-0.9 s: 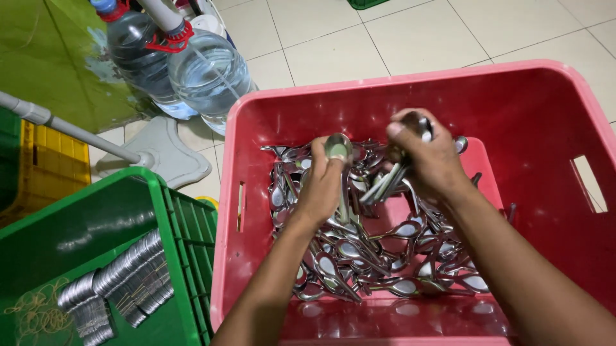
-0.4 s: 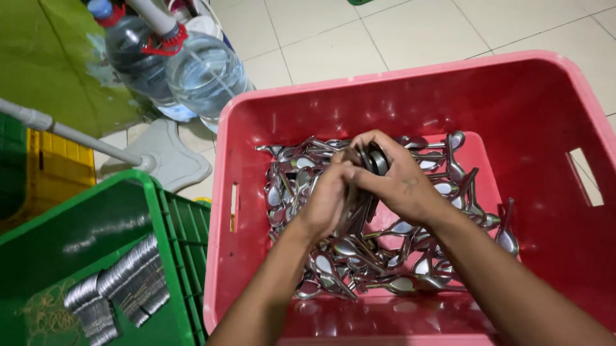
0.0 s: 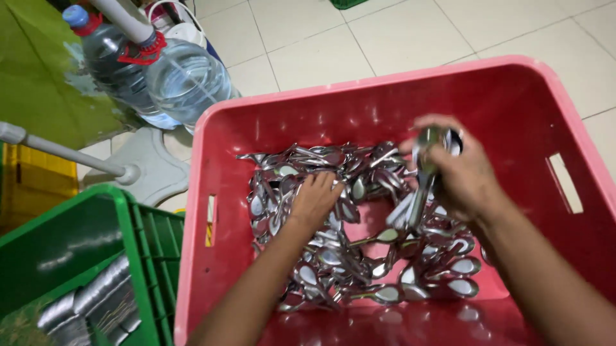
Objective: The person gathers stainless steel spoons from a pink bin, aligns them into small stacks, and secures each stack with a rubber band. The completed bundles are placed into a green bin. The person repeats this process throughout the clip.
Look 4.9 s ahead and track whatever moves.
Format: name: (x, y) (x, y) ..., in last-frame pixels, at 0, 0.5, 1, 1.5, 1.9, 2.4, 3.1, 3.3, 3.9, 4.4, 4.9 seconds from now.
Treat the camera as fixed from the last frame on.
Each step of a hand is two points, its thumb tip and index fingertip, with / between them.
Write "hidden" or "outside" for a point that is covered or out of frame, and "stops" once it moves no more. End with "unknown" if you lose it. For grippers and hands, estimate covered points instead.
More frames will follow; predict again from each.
stack of steel spoons: (426, 171) (410, 191) (422, 178) (408, 194) (415, 174) (407, 177) (437, 175) (427, 185) (426, 181) (435, 176) (432, 179)
steel spoon: hidden hidden hidden (343, 162) (354, 179) (397, 192) hidden hidden hidden hidden hidden
steel spoon: hidden hidden hidden hidden hidden hidden hidden hidden hidden (312, 201) (412, 155)
left hand: (323, 197)/(335, 181) (359, 189)/(362, 180) (327, 174)/(322, 155) (321, 137)/(314, 137) (327, 176)/(321, 169) (390, 225)/(394, 233) (281, 201)/(283, 194) (301, 179)/(295, 183) (336, 178)/(331, 186) (301, 194)/(295, 199) (401, 177)/(394, 172)
right hand: (424, 148)/(418, 117) (382, 184)/(388, 162) (415, 155)/(409, 137) (381, 174)/(391, 161) (385, 178)/(392, 154) (397, 183)/(399, 150) (438, 155)/(431, 130) (415, 169)/(415, 148) (416, 171)/(415, 148) (439, 166)/(434, 139) (421, 163)/(432, 137)

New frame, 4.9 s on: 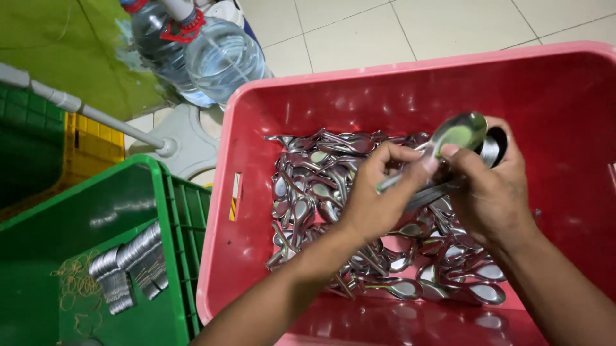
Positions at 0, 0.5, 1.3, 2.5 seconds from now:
stack of steel spoons: (462, 173) (496, 155) (412, 229) (332, 277)
left hand: (429, 168)/(421, 163) (347, 208)/(345, 197) (375, 211)/(365, 185) (258, 291)/(308, 266)
right hand: (452, 156)/(467, 128) (508, 141)/(521, 94) (393, 211)/(381, 177) (340, 245)/(342, 237)

